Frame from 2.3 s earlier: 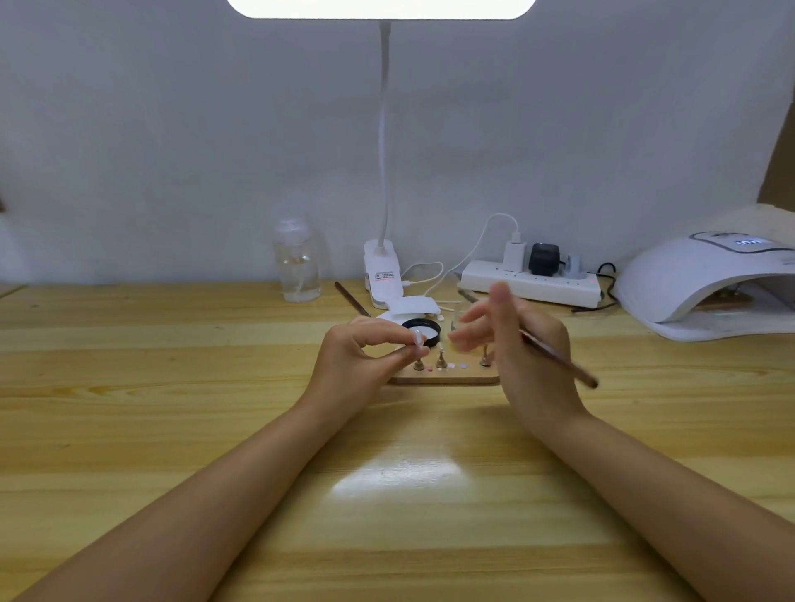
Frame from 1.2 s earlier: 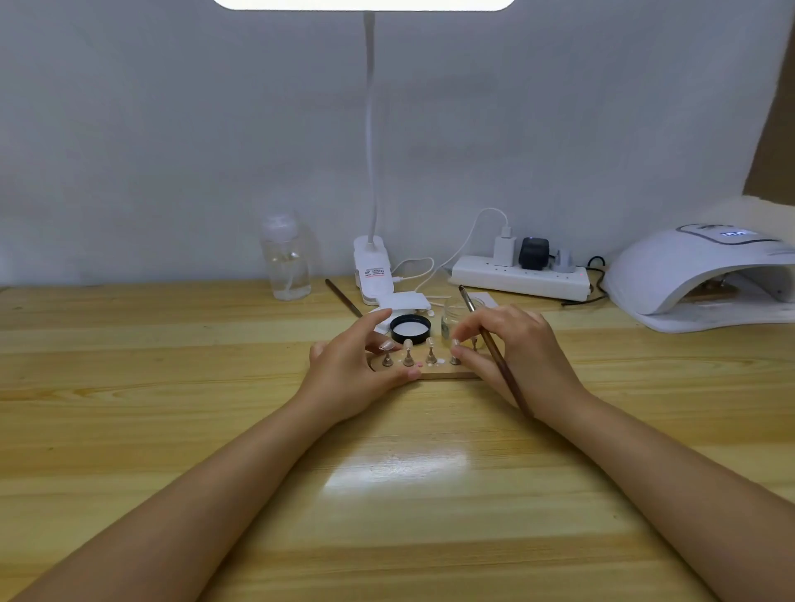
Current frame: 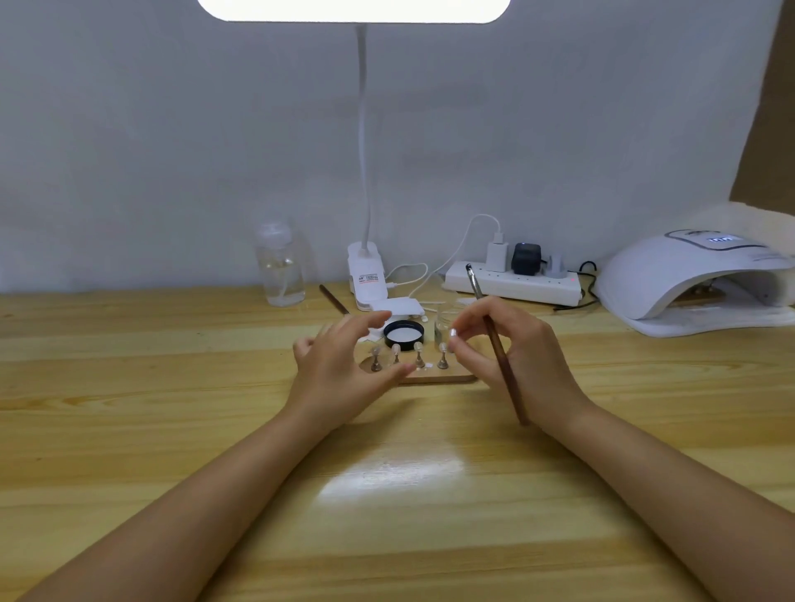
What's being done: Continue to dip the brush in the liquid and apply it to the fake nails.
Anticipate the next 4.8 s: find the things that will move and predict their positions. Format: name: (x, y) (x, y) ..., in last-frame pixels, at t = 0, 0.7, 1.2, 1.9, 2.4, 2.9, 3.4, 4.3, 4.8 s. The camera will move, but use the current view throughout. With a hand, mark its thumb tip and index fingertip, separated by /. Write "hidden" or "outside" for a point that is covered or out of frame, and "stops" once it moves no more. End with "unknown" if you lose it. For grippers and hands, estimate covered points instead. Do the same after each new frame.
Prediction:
brown-handled nail brush: (497, 346) (541, 268) (484, 278) (554, 250) (498, 327) (494, 324) (494, 321) (507, 314) (492, 327)
small metal stand with fake nail: (452, 340) (400, 338) (399, 335) (399, 335) (399, 341) (401, 343) (402, 342) (398, 338) (396, 346)
left hand: (418, 359)/(397, 307) (410, 348)/(413, 329) (408, 345)/(409, 322) (400, 341)/(404, 313) (401, 344)/(413, 325) (401, 346)/(409, 329) (401, 346)/(408, 324) (399, 342)/(407, 326) (399, 349)/(401, 346)
right hand: (445, 340)/(452, 326) (505, 233)/(476, 275) (448, 266)/(472, 294) (528, 210)/(507, 251) (458, 287)/(425, 334) (457, 282)/(426, 333) (460, 278)/(429, 335) (479, 269)/(438, 324) (456, 286)/(423, 330)

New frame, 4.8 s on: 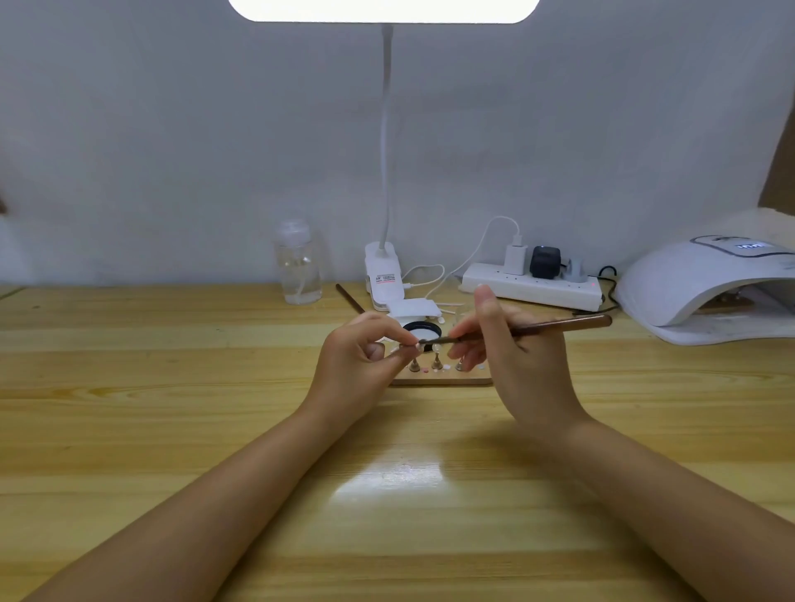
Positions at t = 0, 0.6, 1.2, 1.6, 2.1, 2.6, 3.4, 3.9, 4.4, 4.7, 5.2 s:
brown-handled nail brush: (517, 330) (511, 336) (518, 327) (514, 334) (519, 329) (520, 330) (509, 335) (529, 329) (483, 356) (497, 350) (530, 353)
small metal stand with fake nail: (417, 346) (418, 345) (417, 343) (417, 336) (418, 338) (418, 341) (419, 341) (419, 339) (427, 347) (436, 340) (485, 353)
left hand: (419, 350)/(421, 347) (420, 348)/(418, 345) (418, 345)/(417, 343) (416, 340)/(425, 323) (415, 346)/(422, 322) (415, 346)/(423, 322) (416, 346)/(426, 332) (417, 346)/(423, 325) (432, 354)/(437, 338) (436, 359)/(436, 328) (431, 369)/(406, 303)
right hand: (481, 287)/(446, 331) (473, 291)/(438, 337) (482, 284)/(442, 337) (477, 289)/(439, 330) (488, 284)/(447, 328) (485, 285)/(444, 327) (464, 285)/(440, 333) (493, 282)/(451, 322) (418, 351)/(425, 335) (432, 331)/(442, 326) (481, 343)/(484, 338)

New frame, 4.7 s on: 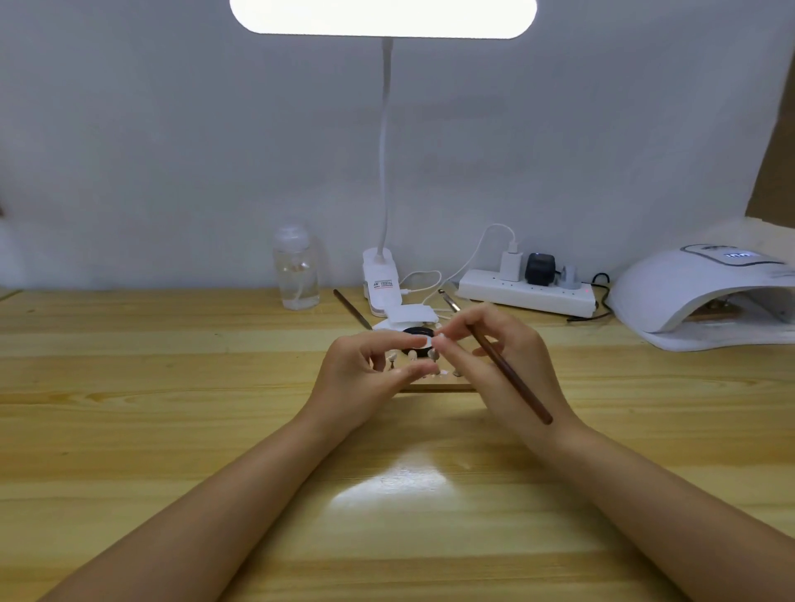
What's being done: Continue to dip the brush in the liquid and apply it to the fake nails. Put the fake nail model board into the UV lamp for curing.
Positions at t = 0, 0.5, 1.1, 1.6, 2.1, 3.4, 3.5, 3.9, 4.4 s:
brown-handled nail brush: (494, 356) (526, 359) (541, 342) (526, 382) (513, 381) stops
wooden fake nail board: (435, 384) (435, 384) (437, 377) (440, 375) (624, 326) (740, 331) (741, 332) (748, 326) (747, 325)
wooden fake nail board: (713, 312) (713, 312) (713, 312) (713, 312) hidden (735, 313) (735, 312) (736, 315) (755, 320)
small metal stand with fake nail: (459, 368) (459, 368) (459, 368) (459, 368) (627, 326) (742, 342) (744, 343) (750, 338) (751, 336)
small metal stand with fake nail: (435, 346) (482, 359) (479, 367) (479, 367) (641, 333) (754, 354) (753, 355) (761, 351) (760, 348)
left hand: (435, 365)/(435, 335) (429, 375)/(405, 309) (427, 375)/(406, 315) (426, 379)/(414, 315) (564, 347)/(567, 265) (698, 352)/(687, 292) (700, 353)/(690, 293) (699, 351)/(706, 293) (701, 349)/(705, 296)
right hand: (431, 337)/(441, 333) (479, 349)/(482, 344) (504, 323)/(506, 321) (522, 353)/(488, 340) (685, 313)/(657, 297) (738, 316)/(755, 321) (738, 323)/(744, 333) (731, 322)/(745, 315) (758, 344)/(779, 329)

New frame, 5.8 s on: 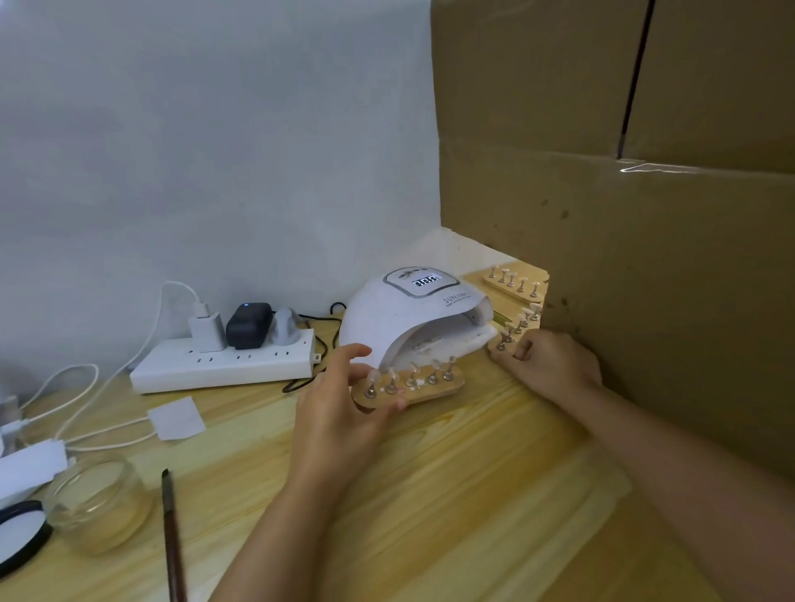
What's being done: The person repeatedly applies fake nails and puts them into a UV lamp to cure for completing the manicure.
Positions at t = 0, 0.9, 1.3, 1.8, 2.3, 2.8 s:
wooden fake nail board: (410, 389) (410, 384) (417, 377) (470, 354) (435, 336) (434, 330)
wooden fake nail board: (517, 335) (527, 313) stops
small metal stand with fake nail: (432, 375) (432, 371) (440, 364) (491, 344) hidden hidden
small metal stand with fake nail: (448, 371) (447, 367) (457, 357) (506, 340) hidden hidden
left hand: (407, 401)/(376, 354) (406, 400)/(376, 357) (416, 397)/(384, 352) (397, 365)/(369, 318) (383, 361)/(362, 324) (377, 357)/(360, 326)
right hand: (490, 346)/(520, 362) (522, 335)/(525, 307) (463, 362)/(458, 373) (510, 346)/(506, 353) (467, 322)/(464, 334) (490, 247)/(479, 265)

